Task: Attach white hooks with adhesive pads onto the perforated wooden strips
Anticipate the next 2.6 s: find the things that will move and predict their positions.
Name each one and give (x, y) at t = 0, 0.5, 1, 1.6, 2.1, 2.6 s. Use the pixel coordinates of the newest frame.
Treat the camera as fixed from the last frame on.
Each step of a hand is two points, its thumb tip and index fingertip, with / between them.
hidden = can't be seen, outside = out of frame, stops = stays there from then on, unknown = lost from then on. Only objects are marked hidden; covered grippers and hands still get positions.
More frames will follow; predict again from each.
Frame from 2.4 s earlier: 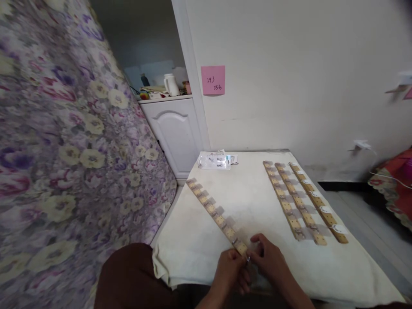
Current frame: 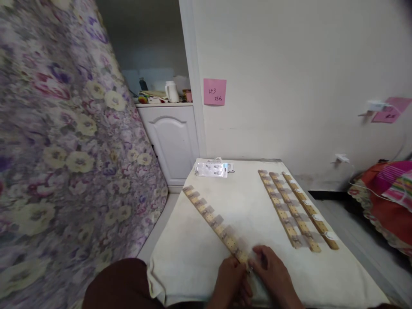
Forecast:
perforated wooden strip with adhesive hooks: (216, 224) (214, 225) (213, 222) (206, 217) stops
left hand: (247, 263)/(249, 271) (246, 265)/(249, 274) (220, 249)/(217, 257) (199, 231)/(198, 239) stops
right hand: (254, 260)/(254, 251) (252, 260)/(254, 253) (257, 249)/(258, 255) (217, 233)/(221, 225) (215, 233)/(220, 224) (217, 232)/(219, 221)

